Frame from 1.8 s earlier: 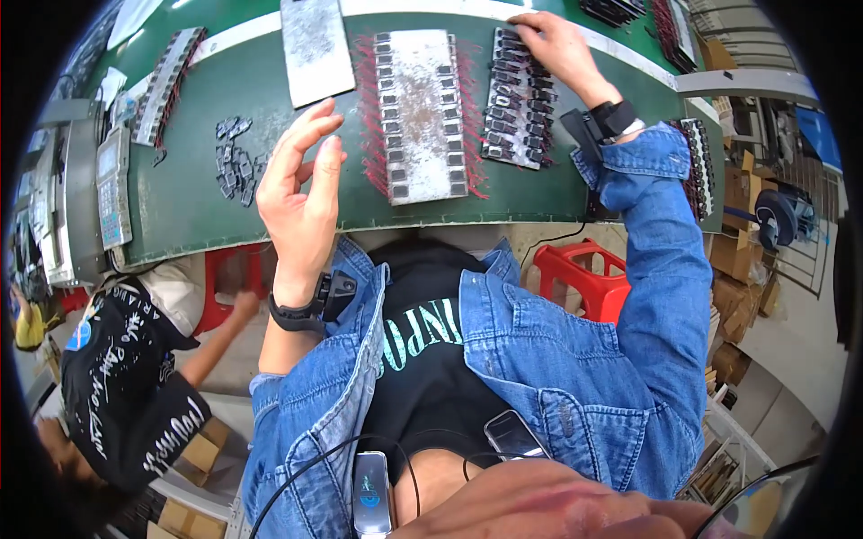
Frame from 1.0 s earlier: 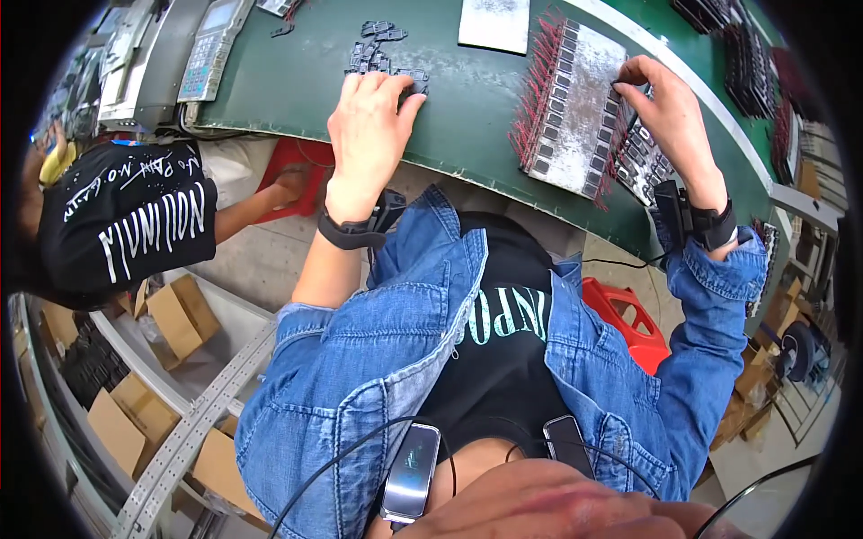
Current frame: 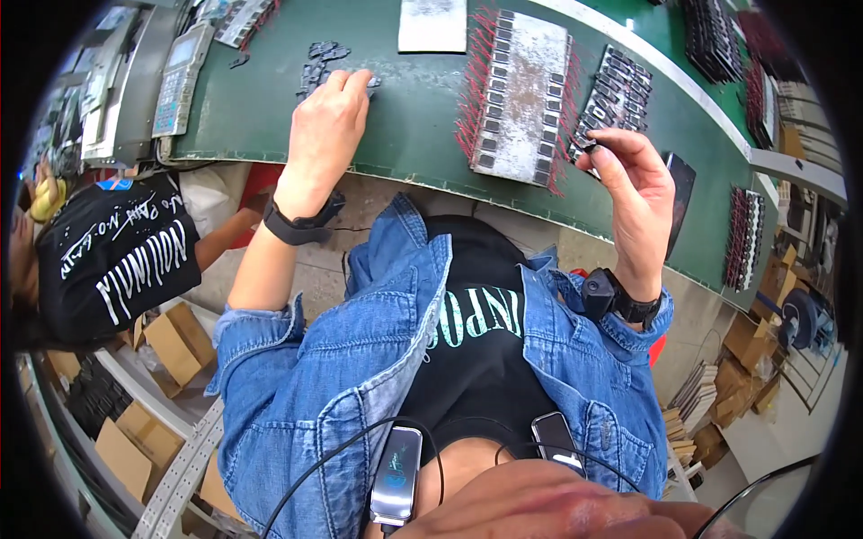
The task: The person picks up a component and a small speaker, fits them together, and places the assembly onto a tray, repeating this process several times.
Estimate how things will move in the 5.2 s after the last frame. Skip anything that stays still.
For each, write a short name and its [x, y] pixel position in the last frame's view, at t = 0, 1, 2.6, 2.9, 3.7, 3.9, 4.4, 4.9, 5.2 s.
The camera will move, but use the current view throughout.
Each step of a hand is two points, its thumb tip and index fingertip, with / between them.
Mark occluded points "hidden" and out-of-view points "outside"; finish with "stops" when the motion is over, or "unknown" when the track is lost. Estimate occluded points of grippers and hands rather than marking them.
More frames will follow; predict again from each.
small black wired speaker: [589, 146] [540, 112] [570, 48] stops
small black wired speaker: [557, 78] hidden [575, 65] [568, 64] [568, 67] [566, 52] [510, 71] [511, 82] [514, 83]
black plastic speaker housing: [372, 82] [528, 110] [565, 47] stops
black plastic speaker housing: hidden [383, 70] [377, 62] [367, 54] [472, 57] [486, 61] [506, 67] [508, 78] [511, 80]
left hand: [364, 91]/[366, 78] [527, 112]/[531, 104] [364, 66]/[373, 50] [361, 61]/[378, 41] [451, 51]/[451, 51] [465, 53]/[467, 54] [492, 64]/[501, 62] [497, 76]/[507, 74] [497, 76]/[505, 73]
right hand: [595, 151]/[590, 131] [555, 122]/[555, 101] [585, 74]/[580, 55] [580, 74]/[576, 59] [579, 66]/[580, 52] [572, 67]/[570, 49] [528, 82]/[523, 64] [526, 86]/[522, 71] [526, 86]/[520, 72]

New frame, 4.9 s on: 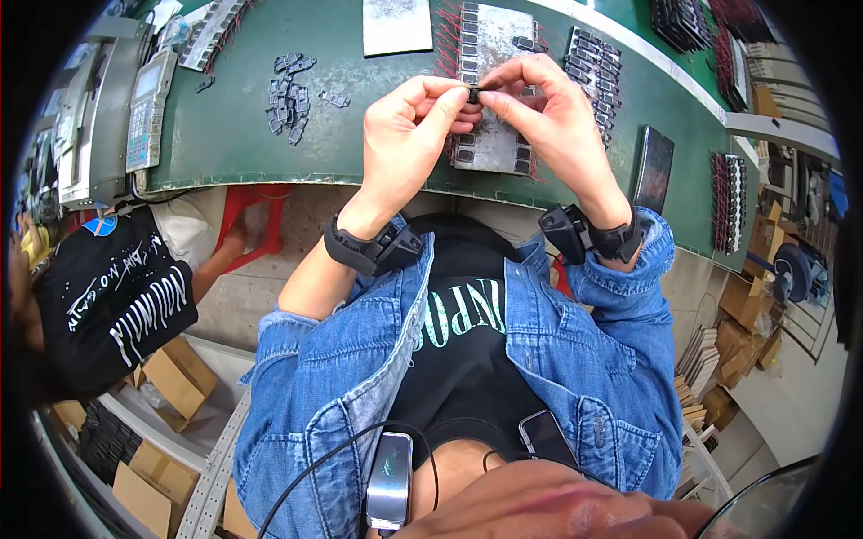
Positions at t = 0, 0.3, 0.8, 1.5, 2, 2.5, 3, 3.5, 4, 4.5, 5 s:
small black wired speaker: [475, 94] [478, 96] [482, 108] [478, 119] [477, 118] [476, 109] [476, 115] [482, 122] [487, 128] [484, 125] [493, 115]
black plastic speaker housing: [472, 94] [475, 96] [480, 107] [476, 118] [475, 118] [474, 109] [473, 115] [480, 122] [485, 127] [481, 125] [491, 115]
left hand: [462, 93]/[470, 89] [462, 93]/[468, 88] [467, 103]/[472, 100] [467, 113]/[471, 109] [465, 116]/[469, 108] [467, 111]/[468, 104] [465, 111]/[467, 108] [472, 121]/[474, 117] [471, 121]/[469, 118] [471, 115]/[475, 110] [483, 128]/[484, 109]
right hand: [489, 98]/[484, 85] [489, 99]/[483, 86] [492, 112]/[494, 102] [491, 124]/[487, 104] [492, 125]/[488, 105] [493, 124]/[486, 105] [492, 127]/[484, 110] [494, 125]/[492, 103] [498, 129]/[493, 91] [509, 120]/[496, 97] [505, 115]/[504, 100]

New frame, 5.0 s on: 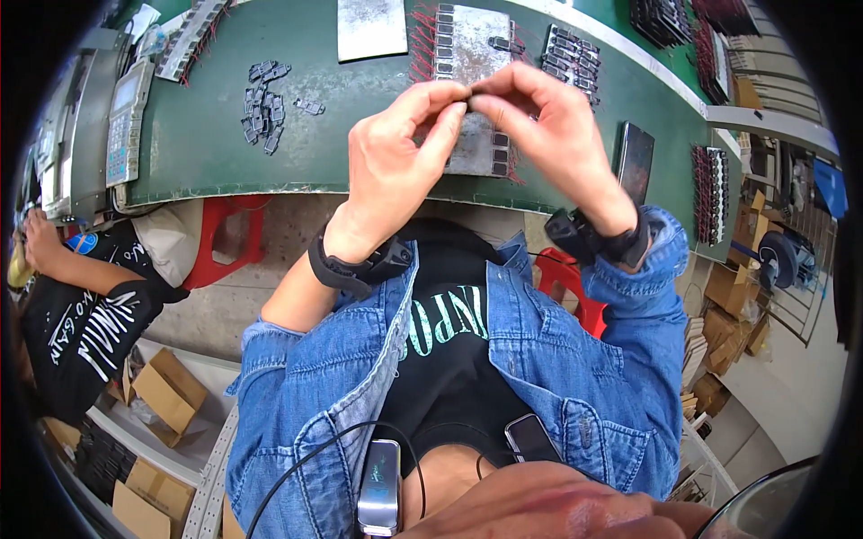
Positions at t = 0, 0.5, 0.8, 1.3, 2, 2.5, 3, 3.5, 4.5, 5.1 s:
small black wired speaker: [469, 100] [511, 48] stops
small black wired speaker: hidden [505, 84] [505, 84] [510, 88] [457, 100] [459, 115] [468, 114] [505, 69] [508, 61] [508, 61]
black plastic speaker housing: [467, 100] [506, 47] stops
black plastic speaker housing: [309, 106] [309, 106] [309, 106] [325, 103] [452, 100] [457, 115] [464, 114] [501, 69] [504, 61] [504, 61]
left hand: [458, 114]/[459, 94] [372, 104]/[376, 85] [292, 103]/[295, 87] [315, 104]/[324, 91] [439, 102]/[453, 84] [446, 116]/[461, 100] [456, 122]/[466, 109] [442, 113]/[438, 84] [338, 121]/[344, 107] [343, 115]/[310, 67]
right hand: [482, 101]/[480, 86] [519, 35]/[518, 22] [529, 46]/[525, 31] [516, 86]/[513, 70] [473, 113]/[471, 95] [474, 122]/[470, 106] [477, 124]/[476, 98] [516, 68]/[518, 61] [528, 79]/[521, 63] [521, 103]/[521, 88]

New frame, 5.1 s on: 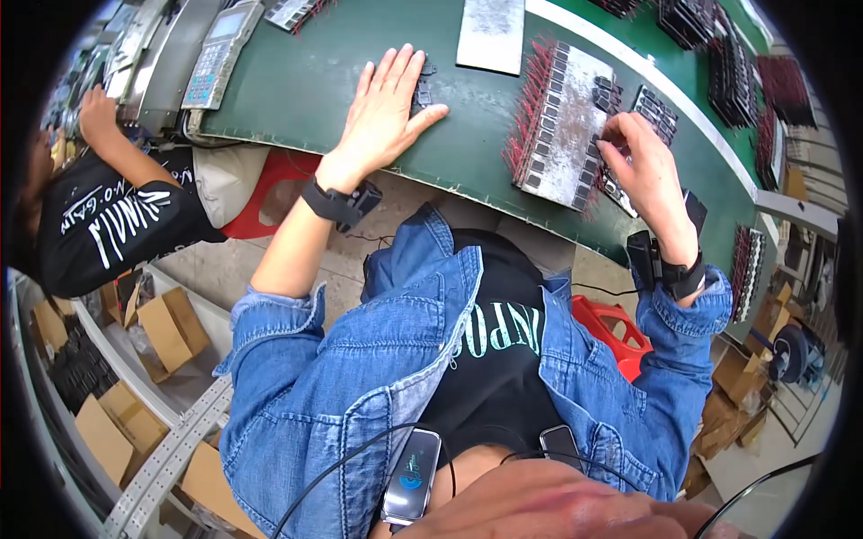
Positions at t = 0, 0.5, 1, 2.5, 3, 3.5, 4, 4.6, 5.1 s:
small black wired speaker: [597, 140] [597, 140] [610, 138] [570, 150] [585, 135] [604, 119] [595, 114] stops
black plastic speaker housing: hidden [447, 73] [515, 84] [565, 148] [580, 134] [599, 118] [591, 113] stops
black plastic speaker housing: hidden hidden hidden [456, 66] [456, 66] [456, 66] [456, 66] [431, 60] [486, 66]
left hand: [443, 108]/[423, 54] [446, 73]/[450, 66] [506, 81]/[519, 64] [563, 144]/[568, 137] [557, 142]/[557, 123] [527, 130]/[533, 118] [519, 127]/[525, 115] [423, 60]/[429, 50] [480, 76]/[492, 57]
right hand: [608, 144]/[610, 130] [606, 142]/[606, 125] [610, 142]/[613, 128] [577, 155]/[577, 140] [597, 146]/[598, 131] [616, 125]/[615, 109] [620, 130]/[614, 107] [599, 157]/[601, 145] [587, 168]/[592, 152]

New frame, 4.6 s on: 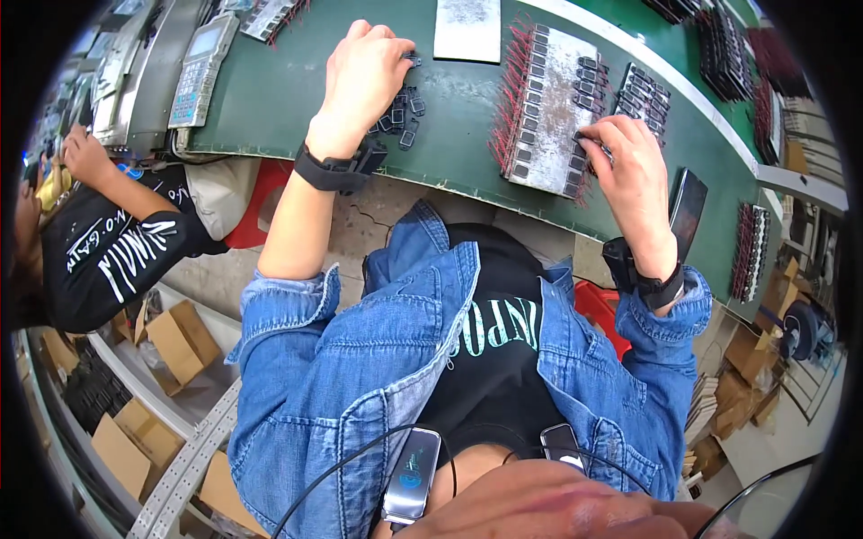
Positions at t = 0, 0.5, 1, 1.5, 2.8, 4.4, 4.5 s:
small black wired speaker: [581, 136] [574, 145] [558, 122] [553, 136] [565, 141] stops
black plastic speaker housing: [410, 58] [461, 61] [553, 121] [550, 135] [562, 140] stops
left hand: [403, 58]/[408, 47] [459, 71]/[470, 50] [539, 119]/[554, 106] [537, 130]/[553, 122] [552, 133]/[563, 123] [552, 150]/[558, 130] [551, 147]/[558, 127]
right hand: [592, 144]/[593, 132] [578, 158]/[583, 142] [566, 137]/[568, 119] [566, 140]/[567, 121] [573, 149]/[573, 126] [569, 151]/[576, 134] [571, 150]/[576, 134]

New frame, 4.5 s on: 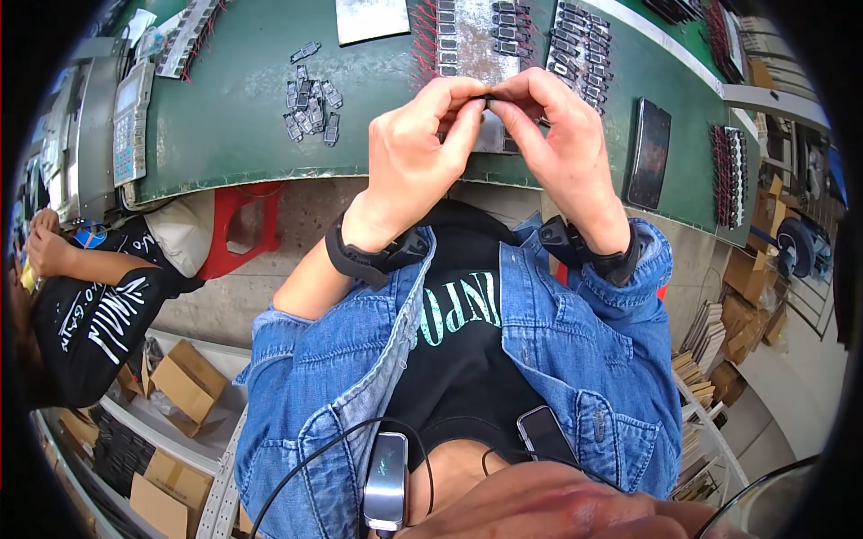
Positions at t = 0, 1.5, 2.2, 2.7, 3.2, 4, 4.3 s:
small black wired speaker: [487, 100] [508, 58] stops
small black wired speaker: hidden [504, 97] [484, 80] [488, 95] [520, 44] [518, 69] [518, 69]
black plastic speaker housing: [484, 100] [504, 58] stops
black plastic speaker housing: [305, 53] [336, 33] [479, 80] [485, 96] [516, 44] [513, 68] [513, 68]
left hand: [473, 106]/[475, 83] [337, 41]/[342, 13] [470, 82]/[485, 63] [472, 96]/[491, 80] [468, 93]/[467, 64] [321, 91]/[329, 71] [297, 96]/[295, 87]
right hand: [496, 104]/[499, 85] [509, 107]/[509, 87] [504, 85]/[501, 69] [498, 95]/[497, 72] [525, 50]/[514, 30] [557, 29]/[544, 9] [528, 125]/[519, 108]

